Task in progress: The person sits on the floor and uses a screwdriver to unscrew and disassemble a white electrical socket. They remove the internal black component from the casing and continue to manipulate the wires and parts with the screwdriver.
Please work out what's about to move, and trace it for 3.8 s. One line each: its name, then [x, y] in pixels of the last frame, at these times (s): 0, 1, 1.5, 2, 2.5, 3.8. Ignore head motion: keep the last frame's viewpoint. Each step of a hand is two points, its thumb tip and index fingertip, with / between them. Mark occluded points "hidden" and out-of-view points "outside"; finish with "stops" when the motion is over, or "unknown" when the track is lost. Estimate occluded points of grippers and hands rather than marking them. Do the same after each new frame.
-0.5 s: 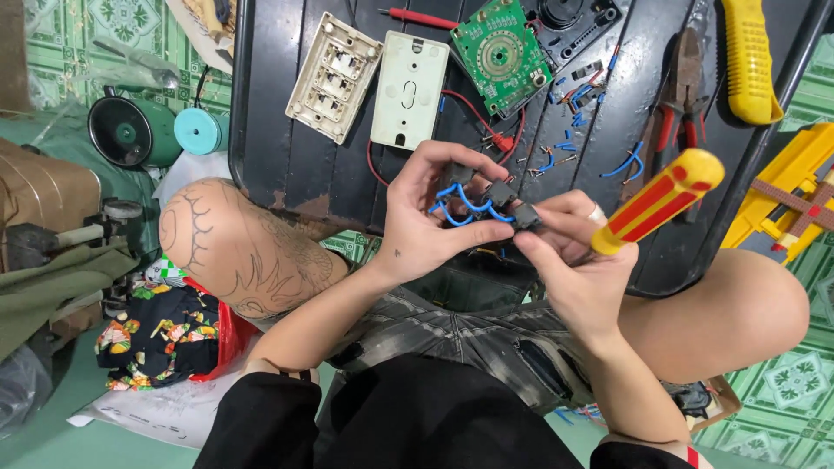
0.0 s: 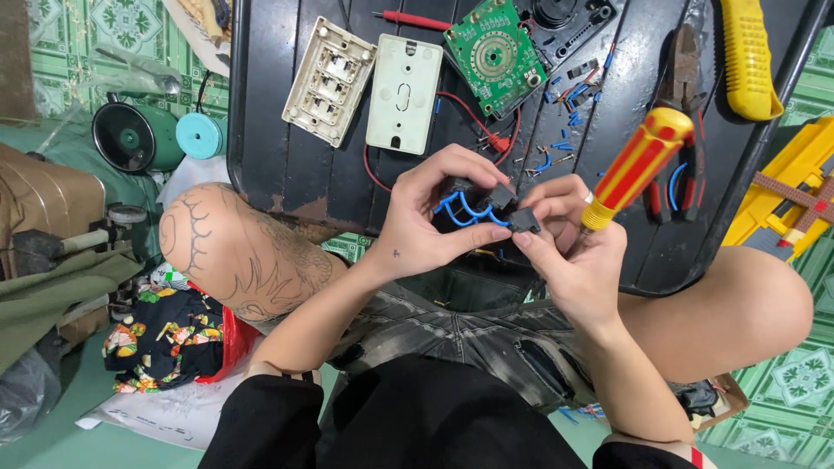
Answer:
red and yellow screwdriver: [598, 215] [597, 215] [610, 216] [602, 205] [624, 199] [759, 265]
black socket modules with blue wires: [485, 208] [487, 210] [503, 204] [502, 197] [502, 191] [502, 217]
left hand: [511, 235]/[498, 185] [503, 204]/[501, 193] [502, 190]/[500, 192] [489, 177]/[503, 183] [526, 221]/[498, 139] [491, 191]/[511, 157]
right hand: [518, 229]/[530, 214] [511, 214]/[529, 182] [522, 209]/[537, 182] [520, 212]/[526, 191] [543, 209]/[552, 192] [717, 250]/[675, 229]

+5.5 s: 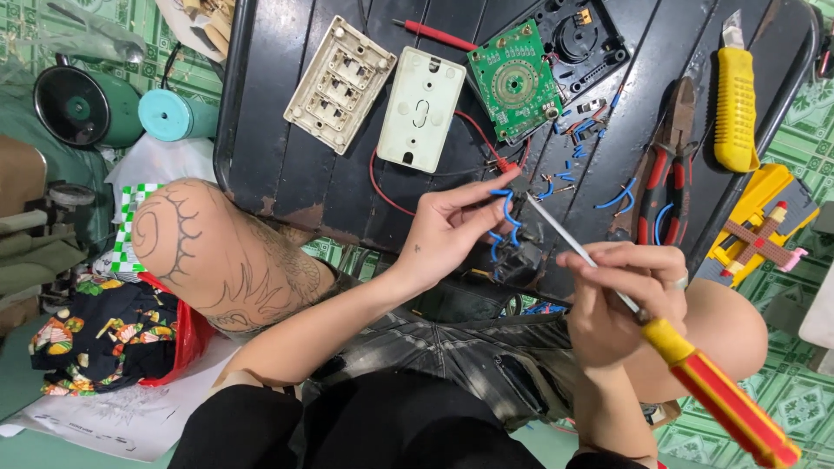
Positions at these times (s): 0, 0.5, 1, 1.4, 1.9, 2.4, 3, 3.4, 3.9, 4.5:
red and yellow screwdriver: [665, 339] [670, 330] [684, 311] [701, 275] [719, 336] [714, 368] [690, 284] [698, 311] [662, 322] [713, 297]
black socket modules with blue wires: [511, 237] [509, 238] [510, 241] [520, 244] [511, 260] [510, 271] [491, 247] [494, 244] stops
left hand: [507, 209]/[517, 172] [503, 205]/[508, 176] [504, 211]/[518, 190] [515, 213]/[528, 193] [508, 238]/[523, 216] [511, 247]/[532, 230] [487, 218]/[507, 197] [488, 220]/[510, 193] [498, 218]/[516, 197] [499, 219]/[516, 197]
right hand: [578, 249]/[583, 273] [571, 249]/[602, 258] [592, 248]/[605, 264] [599, 228]/[620, 227] [705, 278]/[623, 314] [658, 348]/[641, 331] [601, 233]/[618, 234] [593, 236]/[634, 252] [562, 247]/[601, 261] [615, 251]/[655, 242]

